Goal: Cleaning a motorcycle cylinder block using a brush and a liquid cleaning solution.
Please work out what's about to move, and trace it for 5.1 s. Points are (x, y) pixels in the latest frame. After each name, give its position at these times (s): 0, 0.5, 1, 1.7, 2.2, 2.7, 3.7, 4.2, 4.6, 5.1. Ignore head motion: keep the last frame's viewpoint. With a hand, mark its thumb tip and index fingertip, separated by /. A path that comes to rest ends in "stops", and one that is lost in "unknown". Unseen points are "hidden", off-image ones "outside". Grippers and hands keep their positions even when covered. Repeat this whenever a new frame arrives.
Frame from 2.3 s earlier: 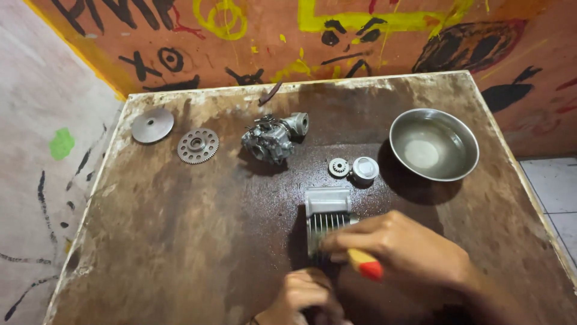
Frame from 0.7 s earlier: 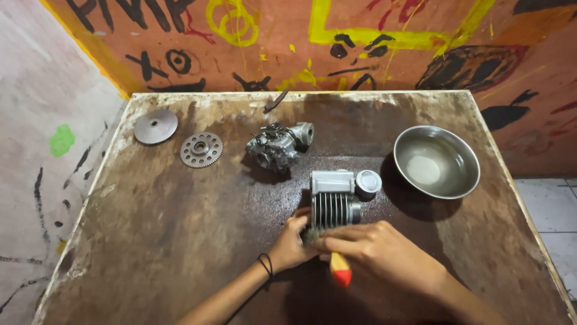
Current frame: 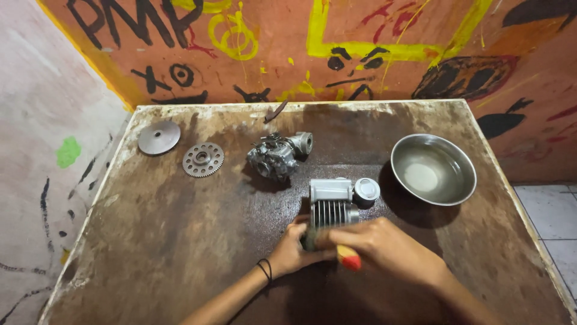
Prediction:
wooden brush with red tip: (334, 246) (341, 243) (347, 230) (343, 229) (344, 215) (351, 193) (327, 211) (337, 247) (339, 255) (340, 257)
right hand: (341, 250)/(323, 238) (349, 253)/(328, 238) (351, 247)/(330, 224) (352, 235)/(330, 211) (336, 215)/(328, 189) (337, 206)/(334, 183) (339, 210)/(326, 190) (351, 246)/(328, 229) (348, 253)/(324, 236) (348, 255)/(325, 239)

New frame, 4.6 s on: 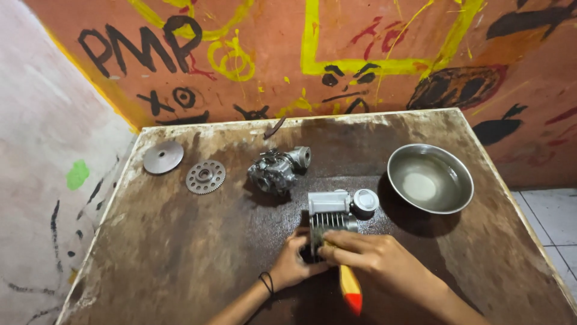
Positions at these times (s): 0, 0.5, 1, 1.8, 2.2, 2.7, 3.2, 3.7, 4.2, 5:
wooden brush with red tip: (340, 265) (340, 268) (336, 274) (342, 254) (328, 269) (345, 253) (354, 242) (349, 251) (366, 223) (375, 216)
left hand: (330, 266)/(329, 244) (331, 267)/(330, 242) (332, 269)/(331, 246) (334, 267)/(332, 246) (330, 266)/(329, 244) (332, 270)/(332, 246) (332, 270)/(331, 247) (330, 270)/(328, 246) (329, 264)/(327, 246) (321, 256)/(324, 250)
right hand: (349, 264)/(324, 246) (349, 265)/(325, 250) (350, 277)/(325, 263) (348, 266)/(326, 250) (348, 274)/(324, 258) (351, 261)/(330, 245) (348, 257)/(331, 237) (344, 259)/(334, 246) (349, 237)/(339, 223) (360, 238)/(347, 225)

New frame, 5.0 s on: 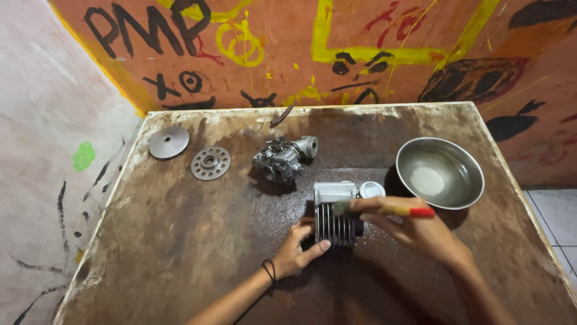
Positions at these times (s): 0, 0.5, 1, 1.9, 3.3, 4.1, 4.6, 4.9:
wooden brush with red tip: (383, 209) (373, 236) (374, 226) (367, 239) (373, 231) (374, 222) (364, 240) (364, 240)
left hand: (326, 248)/(329, 242) (318, 240)/(308, 253) (312, 229)/(307, 250) (310, 237)/(303, 249) (319, 255)/(325, 243) (319, 257)/(324, 248) (320, 252)/(327, 243) (320, 255)/(327, 243)
right hand: (367, 230)/(354, 218) (368, 244)/(356, 229) (363, 239)/(353, 223) (374, 240)/(356, 219) (364, 242)/(352, 227) (365, 238)/(353, 223) (365, 252)/(352, 237) (363, 248)/(354, 235)

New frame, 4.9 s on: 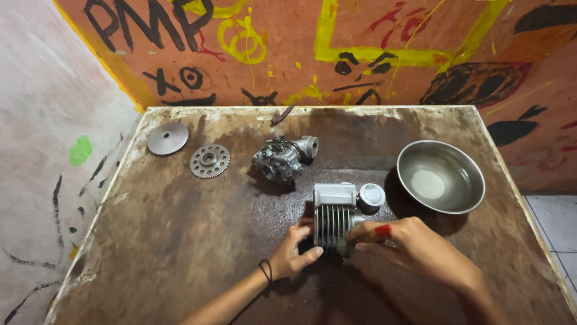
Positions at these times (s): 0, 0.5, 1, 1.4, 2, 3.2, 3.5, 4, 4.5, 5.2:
wooden brush with red tip: (364, 237) (371, 227) (375, 222) (376, 217) (378, 221) (376, 223) (375, 225) (378, 228) (380, 221) (376, 235)
left hand: (319, 252)/(326, 241) (317, 254)/(324, 241) (319, 250)/(325, 240) (319, 249)/(323, 239) (318, 251)/(324, 242) (319, 249)/(326, 241) (319, 247)/(326, 241) (327, 258)/(329, 242) stops
right hand: (364, 246)/(354, 232) (364, 241)/(354, 228) (365, 239)/(356, 224) (367, 236)/(356, 221) (368, 231)/(357, 217) (370, 235)/(360, 218) (369, 235)/(356, 216) (373, 240)/(360, 224) (372, 234)/(364, 219) (365, 239)/(350, 222)

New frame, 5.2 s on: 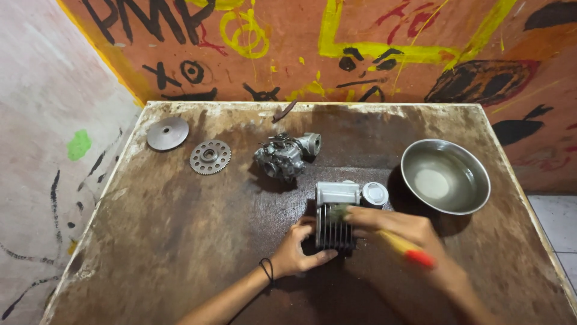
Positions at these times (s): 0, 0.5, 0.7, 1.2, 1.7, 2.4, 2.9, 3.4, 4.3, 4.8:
wooden brush with red tip: (380, 235) (344, 262) (335, 268) (341, 264) (335, 267) (337, 276) (335, 254) (353, 242) (348, 242) (342, 244)
right hand: (368, 238)/(353, 221) (346, 255)/(327, 238) (341, 274)/(320, 255) (350, 277)/(324, 253) (341, 279)/(323, 259) (347, 287)/(322, 263) (342, 262)/(329, 245) (348, 242)/(335, 222) (348, 233)/(332, 215) (348, 234)/(327, 217)

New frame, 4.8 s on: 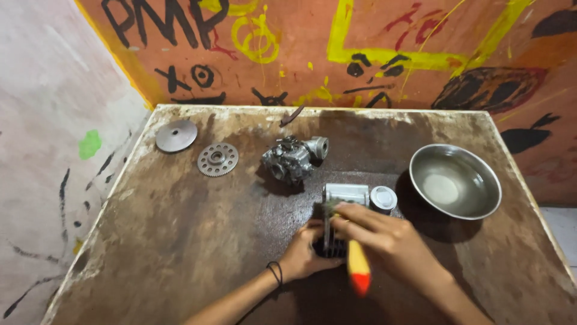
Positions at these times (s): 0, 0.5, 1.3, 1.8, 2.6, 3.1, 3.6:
wooden brush with red tip: (350, 246) (361, 227) (351, 230) (365, 223) (347, 235) stops
right hand: (356, 236)/(335, 218) (364, 241)/(345, 212) (351, 236)/(334, 215) (359, 230)/(347, 212) (352, 238)/(330, 217) (355, 244)/(334, 217) (356, 233)/(337, 214)

